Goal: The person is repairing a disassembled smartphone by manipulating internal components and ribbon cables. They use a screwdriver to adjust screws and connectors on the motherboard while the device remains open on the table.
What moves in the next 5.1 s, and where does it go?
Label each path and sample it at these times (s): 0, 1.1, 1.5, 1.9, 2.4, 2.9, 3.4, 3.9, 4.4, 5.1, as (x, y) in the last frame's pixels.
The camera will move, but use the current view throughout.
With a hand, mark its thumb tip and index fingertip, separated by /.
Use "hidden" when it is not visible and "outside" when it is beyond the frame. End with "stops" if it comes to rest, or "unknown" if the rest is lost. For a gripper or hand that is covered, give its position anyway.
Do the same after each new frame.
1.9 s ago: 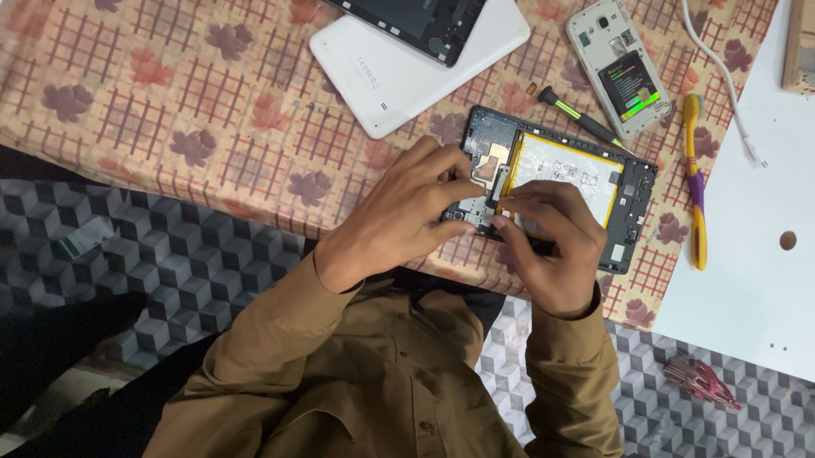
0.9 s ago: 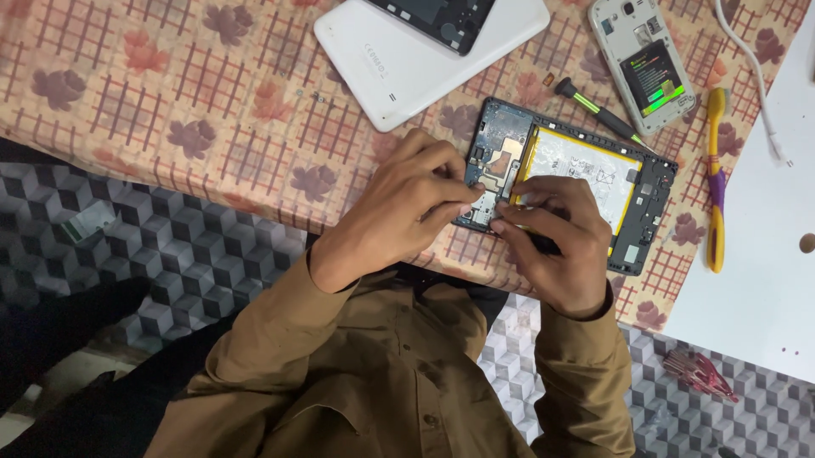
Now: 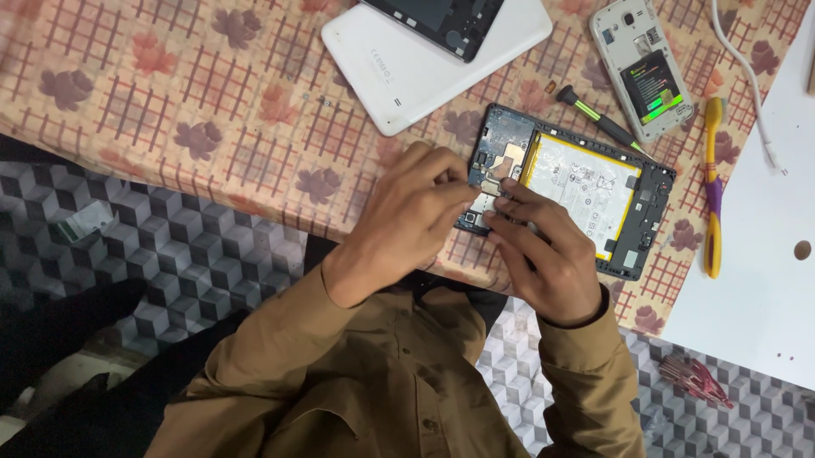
black and green screwdriver: (604, 122) (604, 122) (604, 122) (604, 122) (604, 122) (604, 122) (607, 126) (623, 78) (357, 26) outside
left hand: (463, 204)/(474, 194) (479, 241)/(490, 219) (483, 244)/(488, 228) (484, 246)/(488, 228) (481, 243)/(483, 229) (484, 243)/(488, 225) (485, 240)/(487, 226) (483, 238)/(487, 222) (482, 240)/(490, 230) (484, 237)/(485, 229)
right hand: (494, 236)/(488, 217) (542, 238)/(528, 223) (538, 240)/(518, 212) (521, 229)/(508, 212) (515, 232)/(499, 205) (520, 233)/(498, 206) (610, 136)/(610, 113) (629, 71)/(620, 37) (368, 12)/outside outside

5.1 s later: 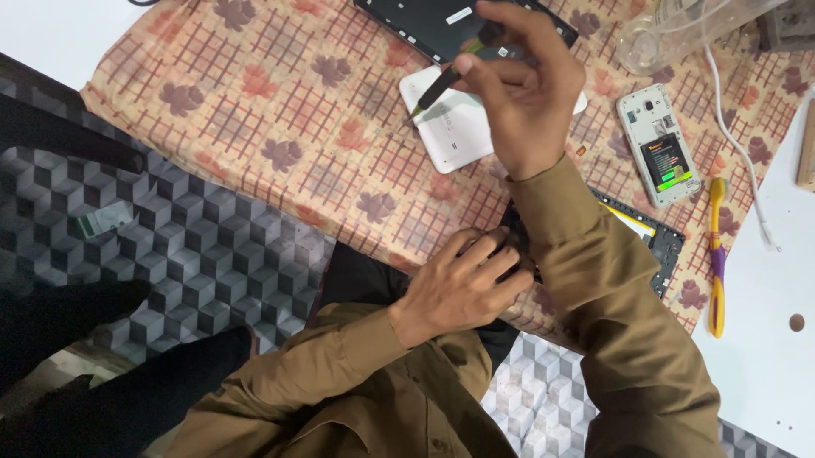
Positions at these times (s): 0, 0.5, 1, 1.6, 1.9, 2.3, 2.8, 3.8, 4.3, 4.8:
black and green screwdriver: (448, 79) (536, 94) (585, 144) (587, 149) (586, 150) (601, 155) (669, 210) (652, 272) stops
left hand: (514, 279)/(516, 272) (472, 233)/(473, 219) (517, 211)/(533, 171) (521, 204)/(533, 187) (518, 202)/(531, 189) (518, 211)/(523, 196) (542, 240)/(540, 235) (551, 264)/(556, 252) stops
right hand: (463, 62)/(484, 17) (566, 76)/(599, 31) (624, 129)/(648, 94) (628, 136)/(648, 101) (624, 138)/(646, 104) (637, 143)/(667, 108) (700, 197)/(759, 199) (692, 274)/(773, 296) (688, 275)/(763, 296) (694, 275)/(759, 304)

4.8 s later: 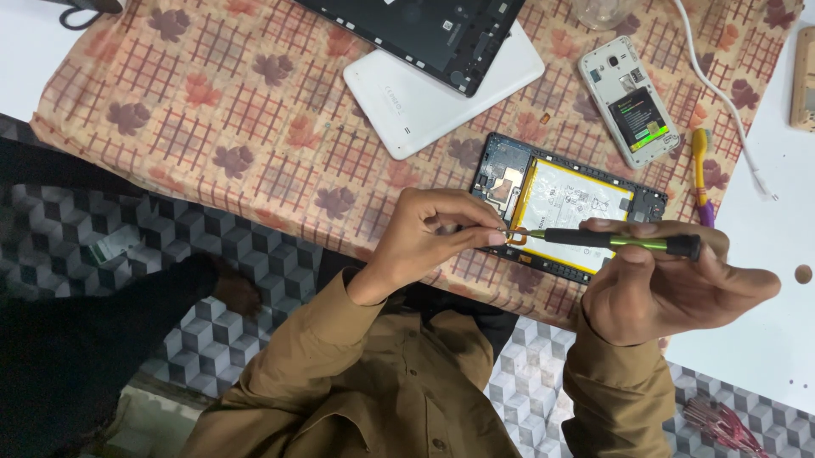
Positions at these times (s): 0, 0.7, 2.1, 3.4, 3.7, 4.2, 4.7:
black and green screwdriver: (602, 239) (599, 224) (596, 229) (616, 208) (602, 180) (591, 177) (605, 175)
left hand: (497, 239)/(500, 229) (499, 237)/(503, 225) (498, 242)/(500, 225) (499, 246)/(497, 216) (490, 264)/(490, 236) (484, 256)/(486, 237) (484, 258)/(486, 237)
right hand: (642, 235)/(709, 260) (587, 224)/(685, 228) (579, 230)/(683, 241) (604, 208)/(702, 214) (590, 185)/(683, 179) (583, 188)/(665, 173) (594, 183)/(684, 170)

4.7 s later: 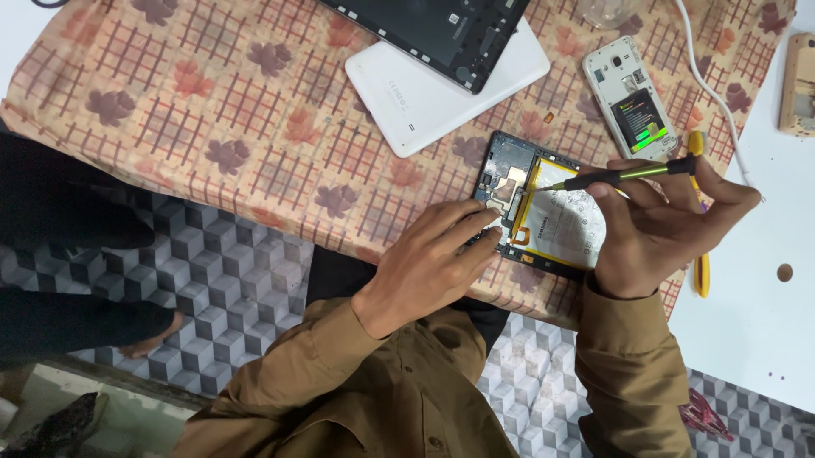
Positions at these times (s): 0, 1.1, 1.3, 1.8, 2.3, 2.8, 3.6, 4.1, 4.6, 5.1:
black and green screwdriver: (613, 177) (610, 179) (611, 179) (605, 181) (601, 182) (599, 183) (567, 190) (572, 182) stops
left hand: (487, 258)/(491, 236) (490, 257)/(493, 236) (490, 258)/(493, 237) (490, 257)/(493, 236) (489, 256)/(493, 237) (490, 255)/(494, 236) (504, 259)/(504, 234) (511, 266)/(504, 230) stops
right hand: (600, 185)/(694, 176) (598, 187)/(687, 181) (598, 187)/(687, 181) (596, 190)/(684, 185) (593, 193)/(680, 191) (589, 195)/(690, 185) (549, 202)/(605, 189) (544, 190)/(624, 170) (545, 191)/(634, 180) (545, 199)/(619, 178)

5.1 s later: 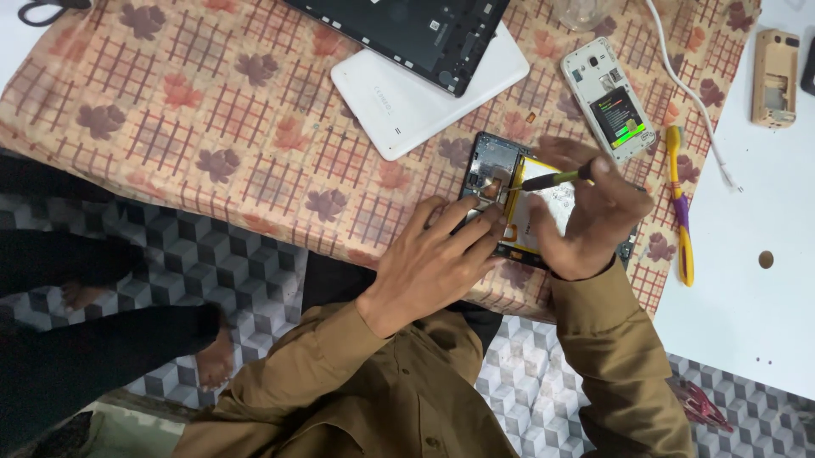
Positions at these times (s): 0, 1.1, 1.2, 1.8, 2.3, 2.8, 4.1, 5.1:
black and green screwdriver: (554, 179) (546, 184) (545, 184) (550, 182) (553, 179) (538, 175) (560, 176) (558, 181)
left hand: (497, 260)/(492, 225) (500, 261)/(493, 224) (499, 262)/(493, 225) (498, 260)/(494, 227) (495, 258)/(492, 229) (494, 260)/(492, 227) (484, 260)/(479, 244) (476, 251)/(466, 242)
right hand: (528, 195)/(596, 171) (525, 195)/(583, 175) (528, 189)/(584, 176) (514, 187)/(584, 160) (517, 186)/(590, 161) (528, 190)/(562, 166) (536, 186)/(606, 163) (537, 189)/(607, 174)

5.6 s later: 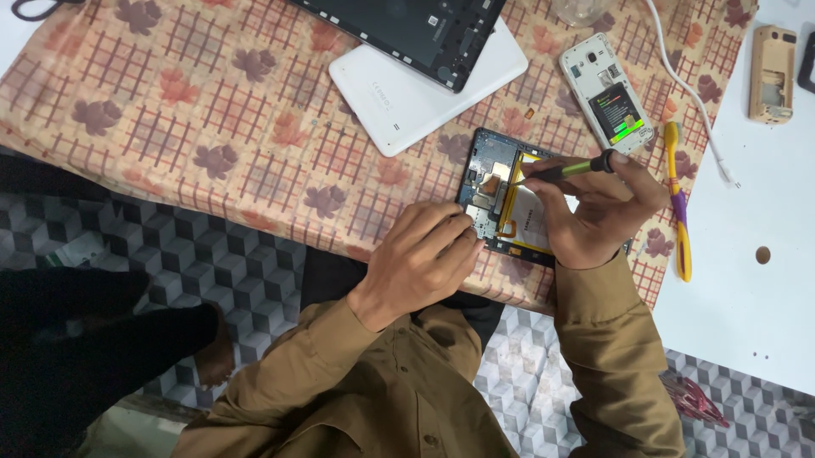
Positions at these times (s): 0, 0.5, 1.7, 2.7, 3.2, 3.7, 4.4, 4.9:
black and green screwdriver: (562, 170) (560, 173) (565, 166) (570, 160) (553, 174) (558, 160) (469, 99) (366, 69)
left hand: (477, 244)/(469, 236) (477, 243)/(469, 235) (478, 246)/(468, 238) (471, 240)/(463, 238) (472, 239)/(462, 239) (470, 238)/(460, 236) (466, 232)/(453, 234) (466, 233)/(452, 237)
right hand: (538, 182)/(613, 160) (536, 183)/(610, 164) (537, 181)/(672, 182) (542, 180)/(620, 143) (536, 185)/(594, 161) (522, 170)/(604, 137) (443, 130)/(513, 50) (354, 93)/(382, 14)

